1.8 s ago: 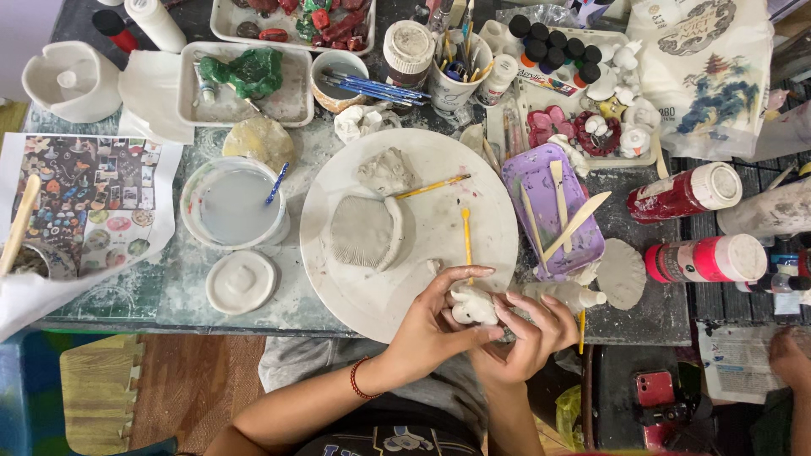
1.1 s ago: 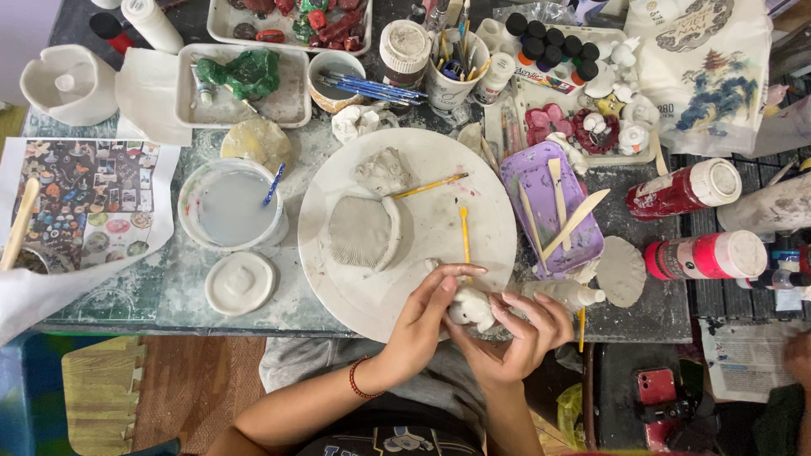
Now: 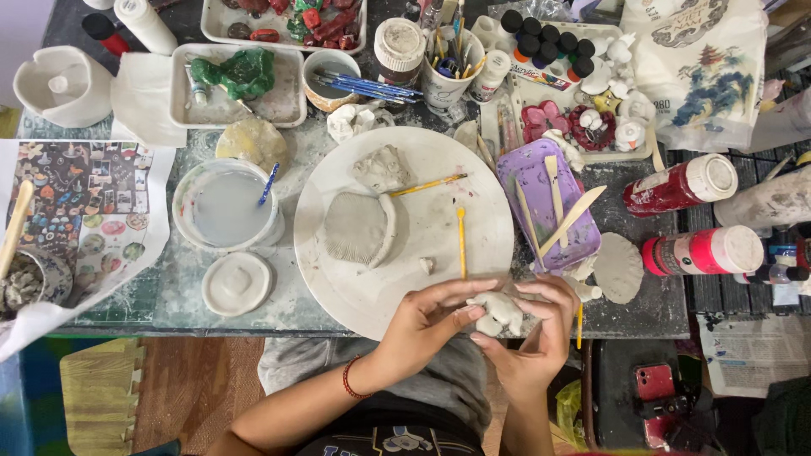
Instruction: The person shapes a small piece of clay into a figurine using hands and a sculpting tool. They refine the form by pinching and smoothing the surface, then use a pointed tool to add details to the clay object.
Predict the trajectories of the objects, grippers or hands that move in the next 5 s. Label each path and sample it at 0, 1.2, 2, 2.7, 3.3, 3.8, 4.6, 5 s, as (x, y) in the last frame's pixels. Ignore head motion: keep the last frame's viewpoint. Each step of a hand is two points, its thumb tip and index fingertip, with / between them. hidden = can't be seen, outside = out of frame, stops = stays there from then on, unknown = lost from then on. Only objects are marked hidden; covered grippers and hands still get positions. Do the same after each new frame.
small clay figurine: (498, 313) (499, 320) (490, 313) (485, 327) (486, 311) (489, 300) (492, 325) (497, 328)
left hand: (479, 316)/(492, 285) (482, 316)/(484, 263) (486, 324)/(500, 295) (486, 342)/(481, 314) (487, 335)/(490, 275) (484, 332)/(495, 272) (484, 323)/(497, 300) (490, 341)/(496, 291)
right hand: (467, 333)/(513, 302) (463, 337)/(517, 310) (521, 304)/(510, 298) (514, 310)/(512, 315) (472, 314)/(505, 303) (515, 293)/(505, 287) (495, 341)/(504, 316) (524, 355)/(498, 311)

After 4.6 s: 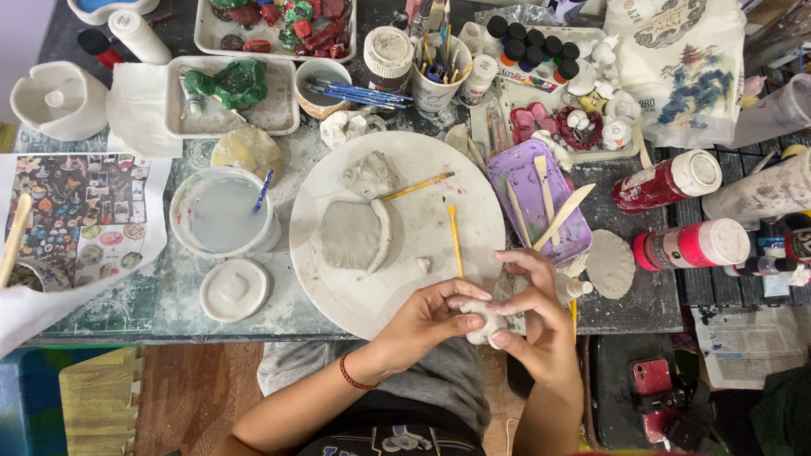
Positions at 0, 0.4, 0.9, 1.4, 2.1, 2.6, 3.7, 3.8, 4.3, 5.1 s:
small clay figurine: (485, 323) (490, 325) (477, 319) (448, 290) (427, 293) (430, 291) (360, 272) (369, 274) (422, 306) (426, 304)
tiny gray clay lump: (423, 263) (423, 263) (423, 263) hidden hidden hidden (400, 264) (400, 267) (415, 270) (439, 275)
left hand: (477, 321)/(490, 299) (484, 339)/(488, 289) (480, 335)/(470, 289) (445, 309)/(422, 239) (428, 310)/(408, 254) (429, 309)/(406, 247) (378, 290)/(357, 247) (384, 291)/(364, 248) (437, 329)/(430, 280) (442, 326)/(426, 267)
right hand: (488, 338)/(496, 313) (515, 349)/(489, 308) (486, 348)/(489, 313) (506, 297)/(503, 274) (460, 297)/(456, 272) (473, 288)/(460, 265) (406, 283)/(411, 256) (403, 285)/(403, 260) (446, 271)/(446, 259) (458, 285)/(455, 272)

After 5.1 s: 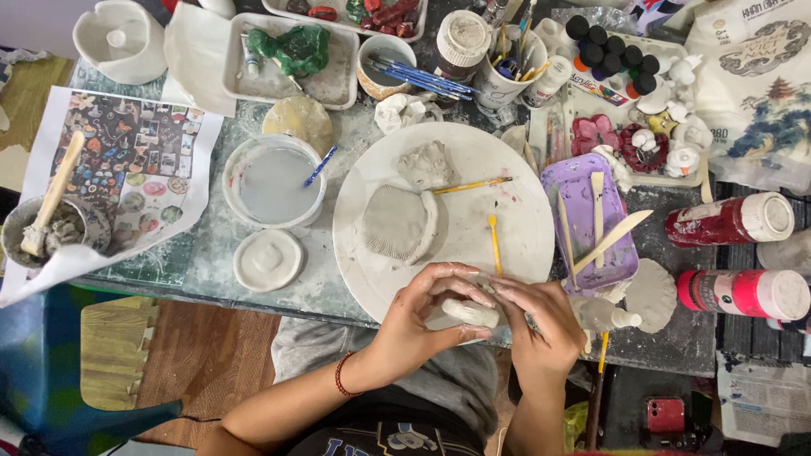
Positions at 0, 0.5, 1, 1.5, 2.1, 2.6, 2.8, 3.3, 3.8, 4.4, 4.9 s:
small clay figurine: (470, 312) (474, 317) (472, 312) (472, 313) (472, 312) (475, 315) (479, 320) (477, 320) (481, 327) (490, 331) (487, 333)
tiny gray clay lump: (488, 284) (501, 297) (479, 277) (460, 259) stops
left hand: (483, 336)/(476, 273) (483, 345)/(495, 288) (484, 339)/(486, 263) (476, 328)/(469, 270) (475, 329)/(467, 268) (479, 331)/(470, 275) (482, 336)/(475, 284) (485, 335)/(477, 283) (488, 349)/(476, 274) (491, 353)/(484, 267) (481, 340)/(490, 303)
right hand: (502, 295)/(504, 282) (512, 304)/(522, 294) (528, 288)/(528, 276) (504, 332)/(503, 319) (488, 357)/(491, 317) (521, 346)/(508, 318) (511, 324)/(509, 315) (504, 333)/(508, 314) (514, 373)/(502, 321) (551, 357)/(519, 320) (548, 357)/(515, 329)

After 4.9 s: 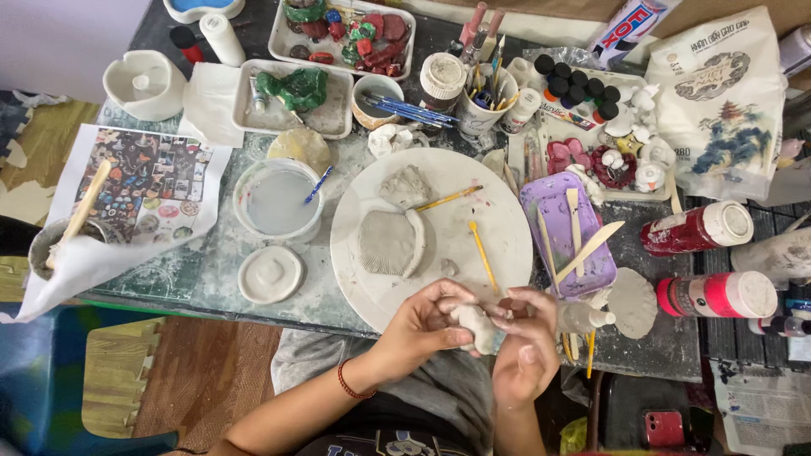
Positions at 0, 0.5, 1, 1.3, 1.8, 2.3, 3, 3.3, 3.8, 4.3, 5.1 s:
small clay figurine: (474, 327) (452, 310) (452, 301) (457, 301) (457, 301) (460, 305) (462, 309) (462, 311) (465, 309) (468, 312) (468, 301)
left hand: (469, 334)/(476, 299) (437, 284)/(484, 290) (437, 275)/(490, 284) (445, 276)/(494, 287) (447, 277)/(498, 277) (452, 288)/(498, 273) (452, 292)/(498, 269) (456, 294)/(499, 271) (457, 296)/(493, 272) (465, 305)/(486, 283) (459, 291)/(479, 269)
right hand: (531, 346)/(501, 322) (479, 340)/(490, 300) (457, 340)/(472, 301) (462, 354)/(469, 307) (470, 349)/(486, 305) (468, 342)/(481, 298) (486, 350)/(484, 305) (483, 350)/(480, 307) (492, 352)/(497, 296) (471, 364)/(488, 306) (469, 380)/(485, 314)

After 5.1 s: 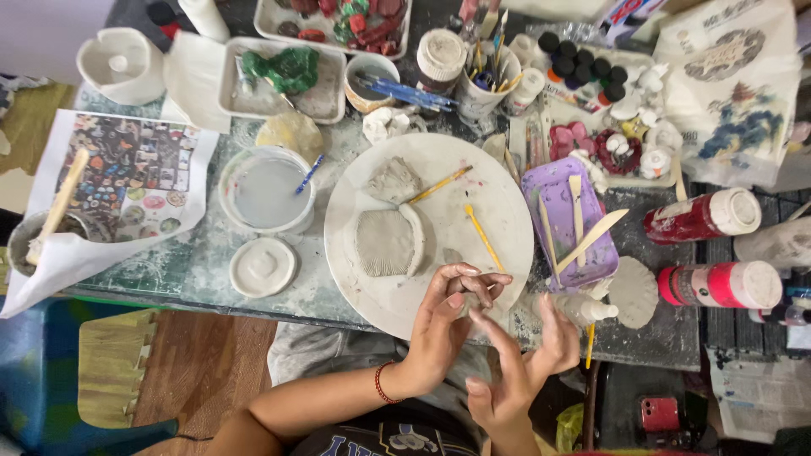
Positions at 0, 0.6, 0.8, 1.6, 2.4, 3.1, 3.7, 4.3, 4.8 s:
small clay figurine: (469, 301) (464, 298) (449, 286) (446, 226) (448, 171) (416, 142) (432, 146) (436, 137) (440, 148)
left hand: (460, 292)/(479, 270) (435, 284)/(502, 235) (414, 255)/(489, 210) (381, 178)/(504, 160) (397, 126)/(510, 103) (358, 107)/(471, 53) (384, 94)/(502, 23) (380, 80)/outside (384, 96)/outside
right hand: (470, 378)/(485, 315) (454, 382)/(496, 291) (445, 398)/(466, 297) (452, 324)/(487, 207) (416, 285)/(468, 172) (405, 323)/(435, 195) (392, 252)/(446, 150) (406, 271)/(452, 173) (441, 246)/(546, 151)

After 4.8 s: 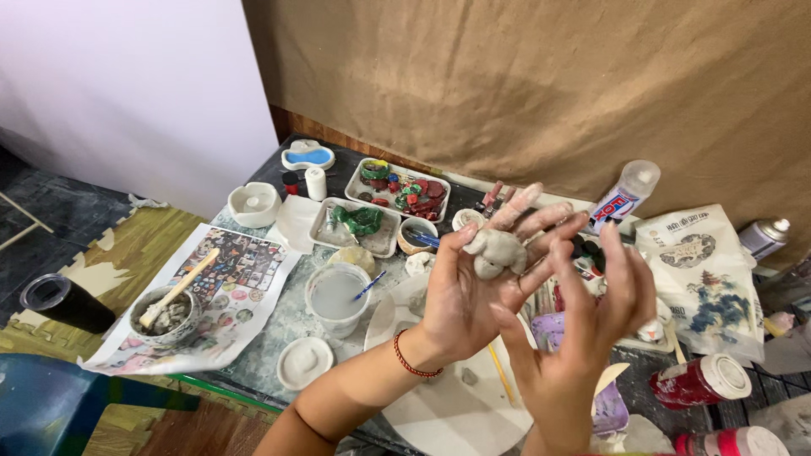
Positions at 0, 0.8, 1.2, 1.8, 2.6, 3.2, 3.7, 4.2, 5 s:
small clay figurine: (495, 252) (571, 269) (568, 268) (570, 267) (557, 233) (515, 195) (558, 245) (561, 250) (564, 258)
tiny gray clay lump: (468, 376) (468, 376) (468, 376) (480, 373) (563, 294) (502, 281) (582, 277) (609, 269) (610, 274)
left hand: (470, 221)/(535, 187) (567, 302)/(583, 234) (564, 300)/(579, 247) (567, 302)/(580, 247) (557, 270)/(548, 202) (527, 231)/(503, 168) (548, 277)/(543, 224) (552, 282)/(549, 222) (552, 284)/(559, 236)
right hand: (495, 307)/(556, 255) (553, 293)/(623, 246) (571, 364)/(617, 309) (479, 390)/(484, 369) (568, 296)/(589, 292) (491, 285)/(519, 279) (582, 279)/(600, 283) (617, 280)/(624, 278) (599, 280)/(621, 291)

